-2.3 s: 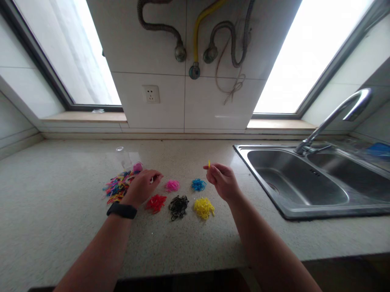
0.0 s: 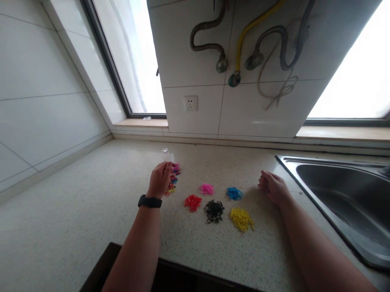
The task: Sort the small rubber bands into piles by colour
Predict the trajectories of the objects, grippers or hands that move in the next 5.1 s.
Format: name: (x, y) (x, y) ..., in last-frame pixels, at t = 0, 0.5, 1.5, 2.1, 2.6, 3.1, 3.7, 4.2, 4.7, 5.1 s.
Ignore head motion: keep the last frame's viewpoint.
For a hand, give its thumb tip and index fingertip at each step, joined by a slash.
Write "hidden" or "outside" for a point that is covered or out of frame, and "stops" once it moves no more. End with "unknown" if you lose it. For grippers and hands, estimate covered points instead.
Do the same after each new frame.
blue rubber band: hidden hidden hidden hidden hidden hidden (196, 176) (220, 178) (227, 186) (228, 187)
left hand: (169, 163)/(175, 167) (173, 174)/(172, 174) (173, 182)/(176, 179) (174, 182)/(174, 181) (174, 178)/(173, 178) (172, 174)/(173, 175) (197, 178)/(197, 178) (221, 181)/(221, 182) (225, 187)/(226, 188) (226, 186)/(229, 188)
right hand: (261, 171)/(267, 179) (261, 171)/(266, 179) (260, 171)/(266, 178) (259, 171)/(262, 178) (258, 171)/(262, 178) (258, 172)/(261, 178) (251, 173)/(254, 181) (236, 183)/(237, 187) (232, 186)/(231, 185) (231, 190)/(228, 184)

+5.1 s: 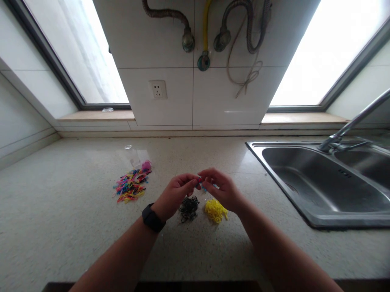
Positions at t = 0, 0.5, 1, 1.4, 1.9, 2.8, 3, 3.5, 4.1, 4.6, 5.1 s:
blue rubber band: (200, 181) (200, 182) (206, 176) (211, 169) (213, 183) hidden hidden hidden hidden hidden hidden
blue rubber band: hidden hidden hidden hidden hidden (198, 180) (199, 180) (189, 178) (199, 182) hidden hidden
red rubber band: hidden hidden (200, 181) (197, 179) (198, 180) (200, 181) (202, 182) (206, 178) (211, 173) (214, 170) (222, 170)
left hand: (198, 181)/(201, 182) (197, 183)/(199, 181) (198, 185)/(199, 180) (196, 184)/(197, 179) (197, 185)/(198, 178) (200, 185)/(200, 179) (199, 184)/(199, 180) (185, 176)/(185, 176) (200, 183)/(200, 183) (207, 202)/(212, 192) (197, 190)/(200, 187)
right hand: (203, 184)/(199, 178) (201, 183)/(201, 181) (207, 176)/(207, 176) (214, 170)/(212, 172) (215, 185)/(216, 185) (202, 183)/(202, 182) (203, 181)/(204, 183) (208, 176)/(209, 179) (216, 170)/(216, 173) (219, 166)/(218, 169) (228, 171)/(225, 172)

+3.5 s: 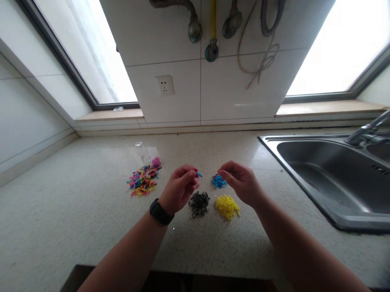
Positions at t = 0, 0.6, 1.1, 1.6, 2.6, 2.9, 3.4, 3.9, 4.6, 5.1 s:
blue rubber band: (199, 174) (209, 178) hidden hidden hidden hidden hidden hidden hidden hidden
red rubber band: (216, 174) (222, 169) (225, 166) (235, 166) (183, 199) hidden hidden hidden hidden hidden
left hand: (195, 172)/(195, 172) (210, 179)/(211, 179) (218, 199)/(223, 189) (208, 186)/(210, 183) (173, 160)/(179, 163) (173, 159)/(178, 163) (176, 162)/(180, 167) (198, 182)/(193, 188) (192, 180)/(187, 183) (144, 166)/(146, 166)
right hand: (219, 172)/(220, 175) (227, 166)/(227, 169) (230, 162)/(229, 165) (241, 167)/(238, 167) (185, 202)/(184, 203) (182, 200)/(182, 201) (203, 180)/(200, 179) (231, 157)/(228, 160) (228, 159)/(226, 162) (228, 160)/(226, 162)

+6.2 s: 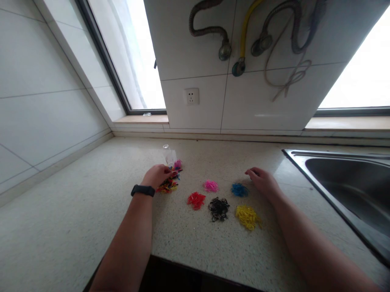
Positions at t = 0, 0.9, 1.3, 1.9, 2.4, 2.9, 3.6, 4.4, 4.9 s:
black rubber band: hidden hidden hidden (171, 167) (189, 163) (206, 176) (223, 208) hidden hidden
left hand: (174, 173)/(171, 176) (174, 170)/(171, 172) (172, 169)/(170, 170) (170, 168)/(171, 172) (186, 166)/(187, 168) (202, 179)/(204, 179) (222, 211)/(221, 211) (199, 181)/(198, 183) (163, 157)/(166, 160)
right hand: (248, 171)/(246, 174) (248, 171)/(246, 174) (248, 172)/(245, 174) (247, 172)/(245, 174) (247, 172)/(245, 175) (247, 172)/(245, 175) (247, 172)/(245, 176) (246, 173)/(244, 175) (211, 168)/(209, 166)

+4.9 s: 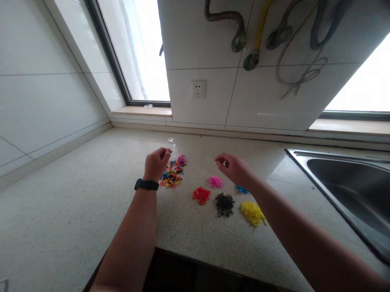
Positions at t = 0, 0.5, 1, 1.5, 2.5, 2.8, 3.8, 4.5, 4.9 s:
red rubber band: hidden hidden hidden hidden hidden (203, 162) (227, 180) (228, 180) (231, 176)
left hand: (169, 151)/(172, 154) (169, 151)/(172, 154) (169, 150)/(171, 154) (169, 150)/(171, 154) (172, 151)/(174, 155) (176, 153)/(178, 158) (219, 184)/(221, 177) (218, 180)/(218, 179) (215, 177)/(215, 177)
right hand: (218, 164)/(216, 162) (179, 163)/(178, 162) (179, 162)/(180, 163) (182, 163)/(180, 162) (183, 164)/(178, 165) (204, 163)/(200, 161) (228, 182)/(226, 182) (230, 182)/(230, 182) (235, 180)/(233, 178)

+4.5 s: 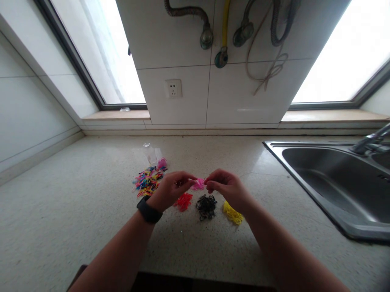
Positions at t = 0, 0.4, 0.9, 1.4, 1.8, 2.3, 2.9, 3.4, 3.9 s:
red rubber band: (205, 182) (207, 177) (209, 178) (208, 178) (207, 181) (209, 180) (207, 186) (183, 201) hidden
red rubber band: (196, 180) (193, 178) (189, 177) (190, 181) (180, 195) hidden hidden hidden hidden
left hand: (195, 183)/(196, 181) (192, 180)/(192, 180) (188, 178)/(190, 180) (189, 183)/(191, 183) (180, 194)/(181, 196) (180, 186)/(180, 189) (177, 180)/(176, 183) (174, 176)/(169, 182) (169, 172)/(166, 178)
right hand: (207, 184)/(207, 183) (210, 180)/(210, 178) (213, 178)/(213, 178) (212, 180)/(213, 179) (210, 181)/(210, 181) (212, 183)/(214, 180) (207, 189)/(209, 185) (184, 205)/(185, 206) (195, 193)/(192, 193)

